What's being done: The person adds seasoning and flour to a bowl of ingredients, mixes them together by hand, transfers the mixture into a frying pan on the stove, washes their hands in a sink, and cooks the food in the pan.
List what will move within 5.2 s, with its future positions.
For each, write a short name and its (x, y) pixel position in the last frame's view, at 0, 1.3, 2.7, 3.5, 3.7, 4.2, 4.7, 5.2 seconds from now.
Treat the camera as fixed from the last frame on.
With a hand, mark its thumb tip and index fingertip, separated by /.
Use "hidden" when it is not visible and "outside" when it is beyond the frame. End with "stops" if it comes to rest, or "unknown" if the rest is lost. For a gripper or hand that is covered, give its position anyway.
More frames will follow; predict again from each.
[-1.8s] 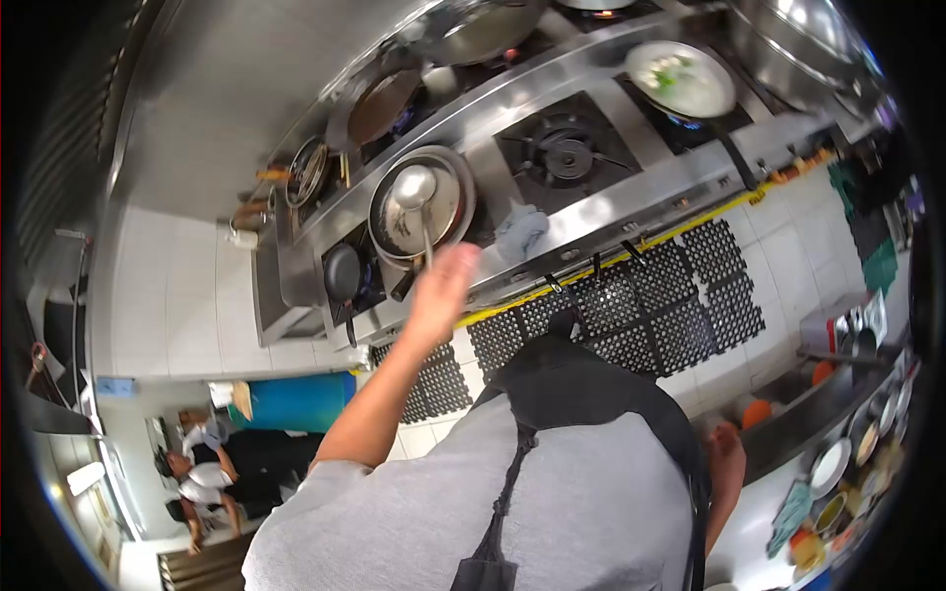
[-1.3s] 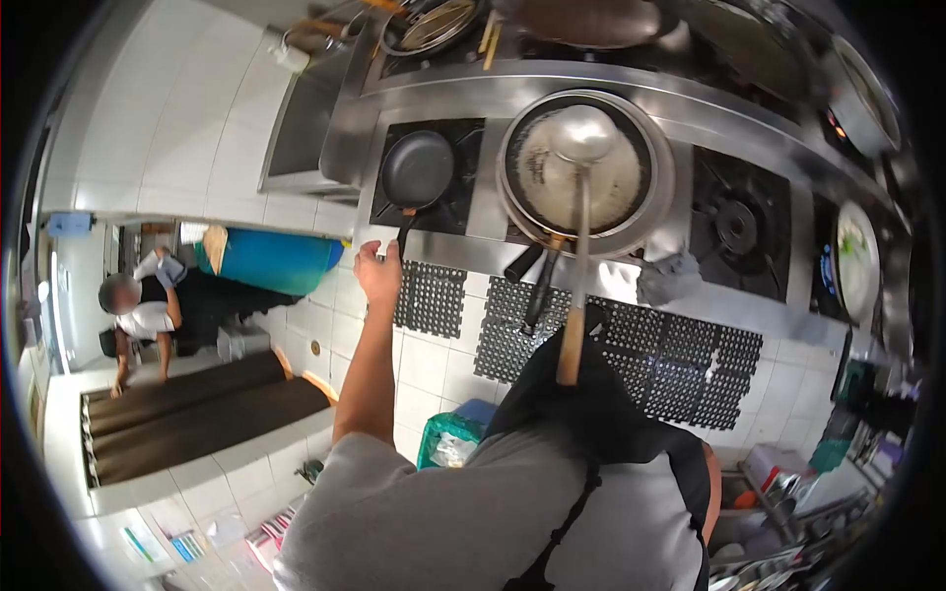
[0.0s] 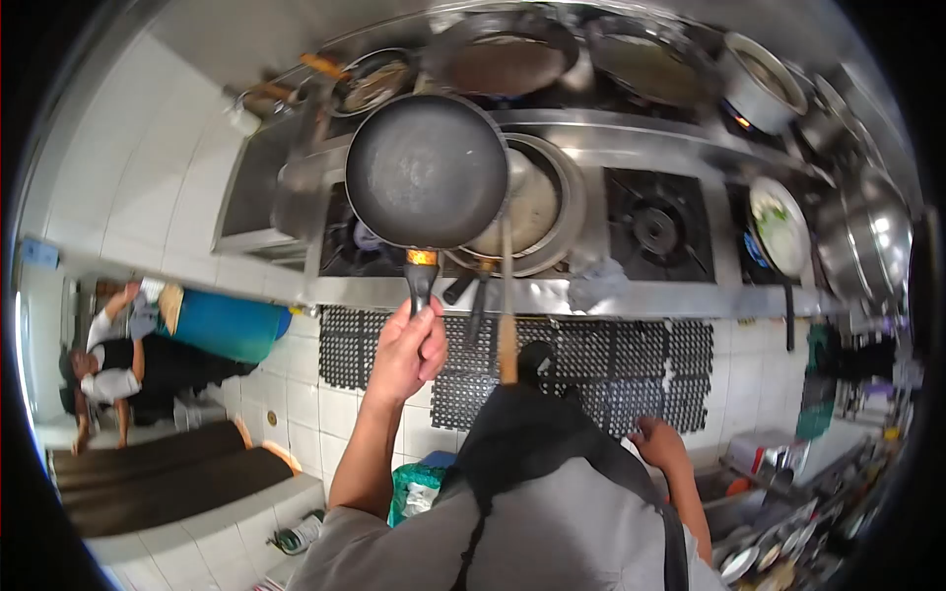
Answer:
small black frying pan: (427, 173) (320, 195) (320, 187) (368, 130) (420, 61) (542, 11) (506, 42) (508, 44)
long steel ladle with wooden handle: (507, 251) (507, 251) (530, 250) (525, 238) (529, 244) (538, 261) (548, 256) (556, 267)
left hand: (424, 308)/(439, 313) (322, 268)/(321, 281) (315, 253)/(316, 263) (334, 206)/(335, 218) (379, 120)/(376, 138) (523, 43)/(510, 55) (485, 72)/(468, 78) (492, 67)/(490, 75)
right hand: (630, 436)/(639, 427) (530, 324)/(511, 342) (544, 345)/(557, 327) (512, 326)/(521, 304) (512, 333)/(522, 313) (527, 359)/(536, 338) (540, 362)/(549, 337) (540, 373)/(551, 349)

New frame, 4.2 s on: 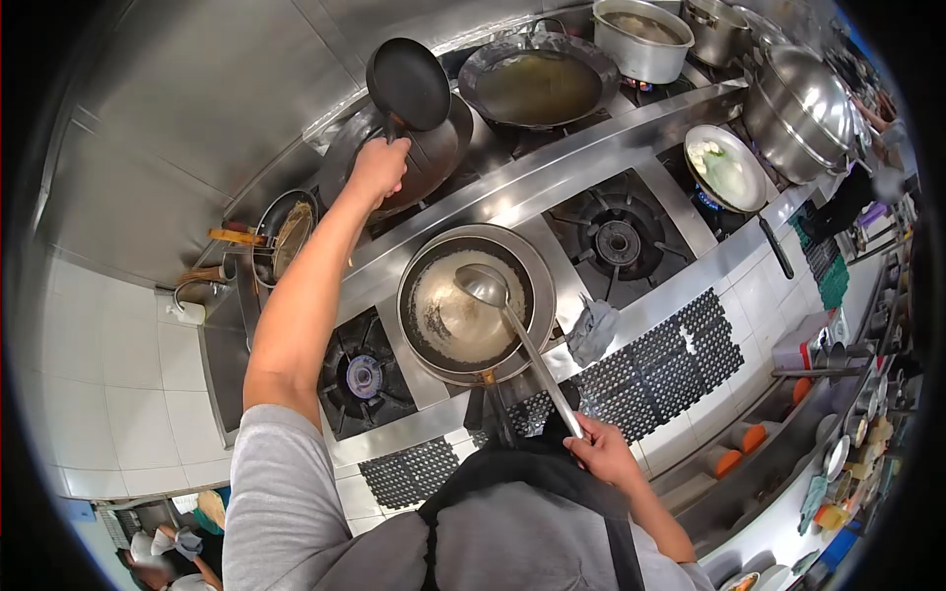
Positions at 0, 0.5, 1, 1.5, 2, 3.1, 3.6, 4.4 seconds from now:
small black frying pan: (408, 86) (393, 132) (384, 142) (343, 138) (354, 139) (339, 137) (343, 115) (274, 211)
long steel ladle with wooden handle: (529, 347) (536, 340) (550, 345) (541, 340) (542, 346) (549, 343) (544, 336) (520, 351)
left hand: (407, 141)/(401, 159) (384, 185)/(372, 197) (389, 181)/(391, 191) (371, 170)/(375, 180) (381, 180)/(387, 191) (374, 181)/(377, 193) (339, 188)/(327, 193) (316, 240)/(319, 254)
right hand: (566, 444)/(564, 418) (579, 442)/(575, 413) (584, 450)/(582, 422) (580, 458)/(576, 432) (578, 453)/(576, 425) (580, 456)/(579, 430) (580, 453)/(583, 426) (558, 451)/(545, 429)

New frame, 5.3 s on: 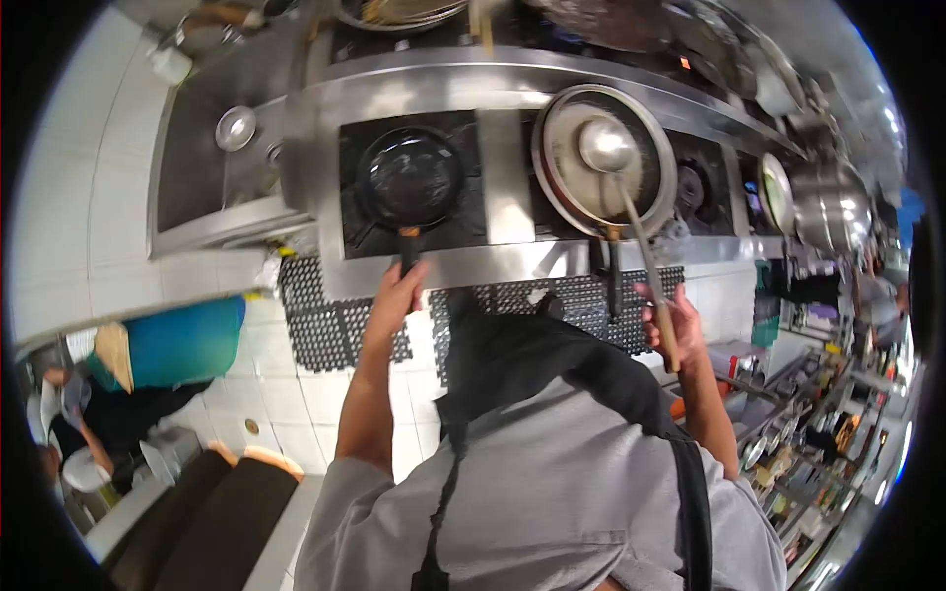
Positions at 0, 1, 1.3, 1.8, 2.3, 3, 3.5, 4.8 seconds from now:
small black frying pan: (409, 179) (753, 303) hidden hidden hidden hidden hidden hidden
long steel ladle with wooden handle: (640, 236) (760, 259) (818, 305) (811, 342) (811, 288) (812, 284) (806, 297) (793, 327)
silver pan with black handle: (776, 194) (776, 194) (776, 194) (776, 194) (784, 208) (785, 205) (784, 195) (818, 210)
left hand: (423, 267)/(420, 278) (698, 341)/(688, 341) (764, 288)/(760, 292) (763, 246)/(761, 250) (769, 255)/(767, 250) (769, 253)/(767, 248) (771, 241)/(768, 238) (869, 239)/(869, 268)
right hand: (684, 284)/(640, 288) (738, 333)/(732, 323) (797, 350)/(798, 332) (802, 363)/(797, 359) (804, 328)/(800, 319) (802, 324)/(799, 314) (797, 332)/(794, 325) (783, 357)/(778, 351)

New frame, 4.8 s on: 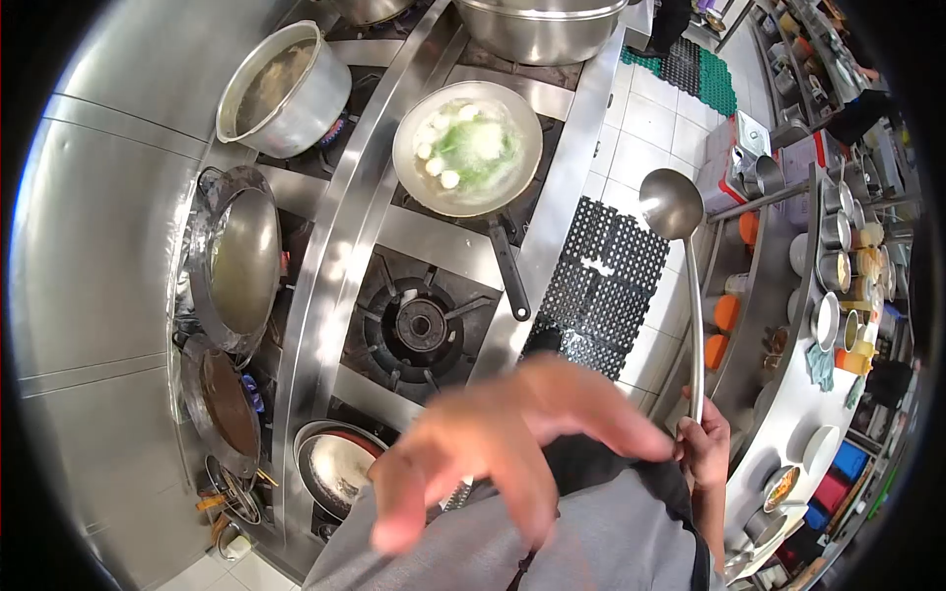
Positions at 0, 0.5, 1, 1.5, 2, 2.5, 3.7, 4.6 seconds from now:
long steel ladle with wooden handle: (695, 295) (695, 299) (693, 268) (729, 400) (767, 555) (808, 540) (827, 513) (824, 495)
silver pan with black handle: (467, 149) (467, 149) (522, 166) (733, 367) (799, 454) (846, 469) (866, 441) (867, 462)
left hand: (372, 500)/(544, 513) (507, 247)/(516, 251) (533, 296)/(525, 296) (642, 437)/(634, 433) (708, 494)/(704, 492) (782, 481)/(780, 475) (822, 441)/(822, 435) (827, 456)/(827, 450)
right hand: (684, 422)/(683, 391) (685, 423)/(686, 390) (689, 413)/(693, 375) (719, 457)/(713, 436) (757, 570)/(746, 569) (796, 560)/(793, 549) (816, 528)/(817, 519) (804, 514)/(805, 508)

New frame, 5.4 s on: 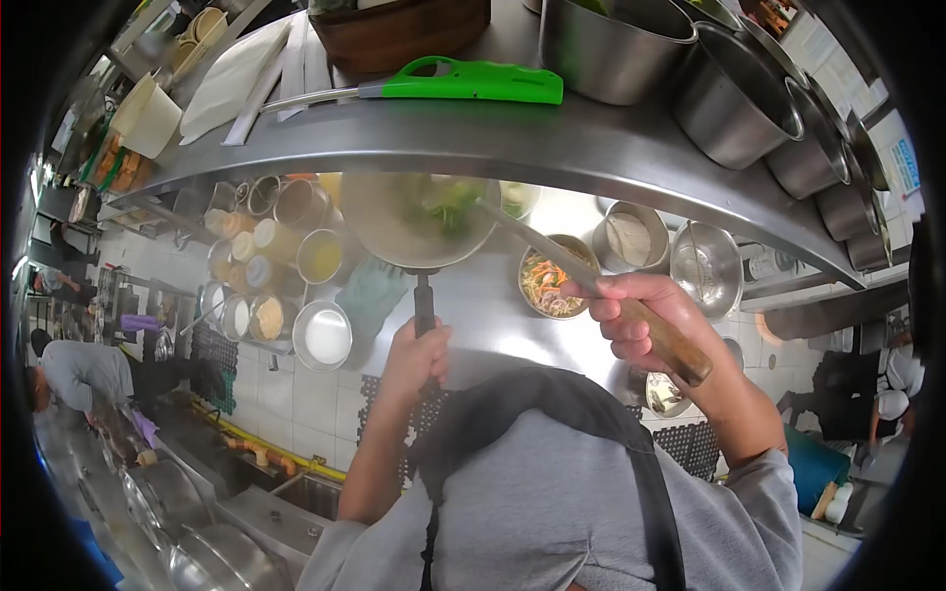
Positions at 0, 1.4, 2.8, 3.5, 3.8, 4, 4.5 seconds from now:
long steel ladle with wooden handle: (554, 256) (594, 250) (593, 259) (604, 247) (600, 250) (600, 246) (586, 227)
silver pan with black handle: (420, 207) (430, 201) (435, 197) (419, 190) (427, 187) (434, 185) (455, 178)
left hand: (447, 330)/(439, 330) (451, 306)/(443, 306) (451, 290)/(441, 294) (429, 292)/(423, 294) (434, 290)/(427, 291) (440, 289)/(432, 289) (451, 285)/(442, 287)
right hand: (607, 281)/(574, 291) (609, 304)/(602, 280) (618, 273)/(590, 283) (622, 278)/(606, 279) (610, 303)/(605, 292) (620, 306)/(618, 278) (630, 287)/(626, 258)

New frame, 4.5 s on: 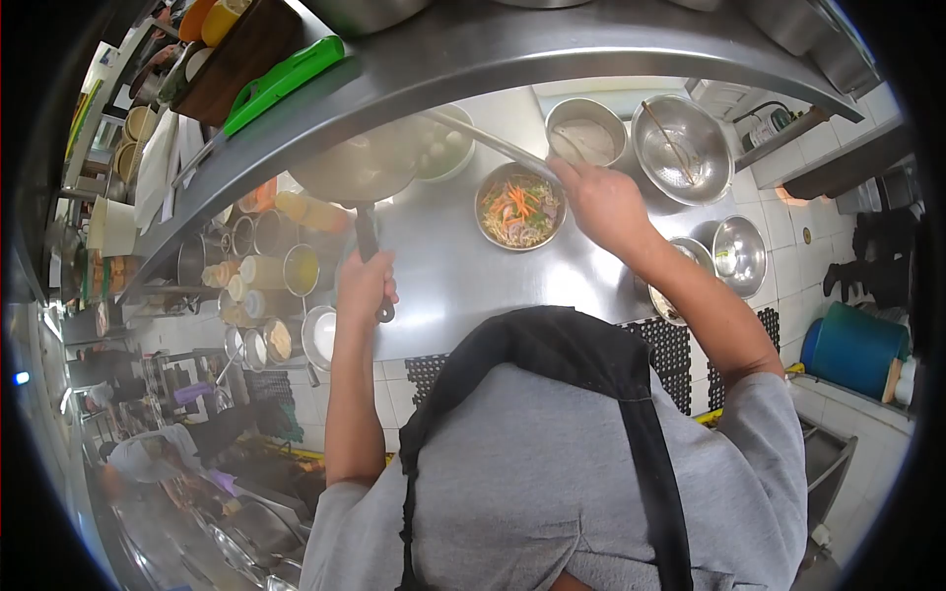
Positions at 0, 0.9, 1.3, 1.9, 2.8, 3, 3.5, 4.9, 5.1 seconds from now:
long steel ladle with wooden handle: (503, 146) (392, 333) (355, 446) (321, 483) (387, 567) (468, 589) outside (796, 566) (786, 581)
silver pan with black handle: (356, 157) (316, 284) (264, 406) (246, 446) (358, 583) outside hidden (828, 535) (814, 563)
teal cleaning cloth: hidden hidden (339, 284) (331, 217) (378, 274) (378, 274) hidden hidden hidden
left hand: (391, 253)/(385, 258) (417, 399)/(414, 402) (373, 483)/(376, 481) (336, 506)/(333, 495) (436, 561)/(441, 562) (527, 587)/(531, 587) (704, 583)/(706, 582) (824, 507)/(822, 505) (813, 536)/(816, 530)
right hand: (578, 190)/(560, 161) (473, 375)/(454, 375) (377, 312)/(360, 298) (353, 205)/(343, 184) (376, 549)/(407, 556) (470, 578)/(475, 567) outside (799, 561)/(799, 556) (786, 577)/(792, 569)

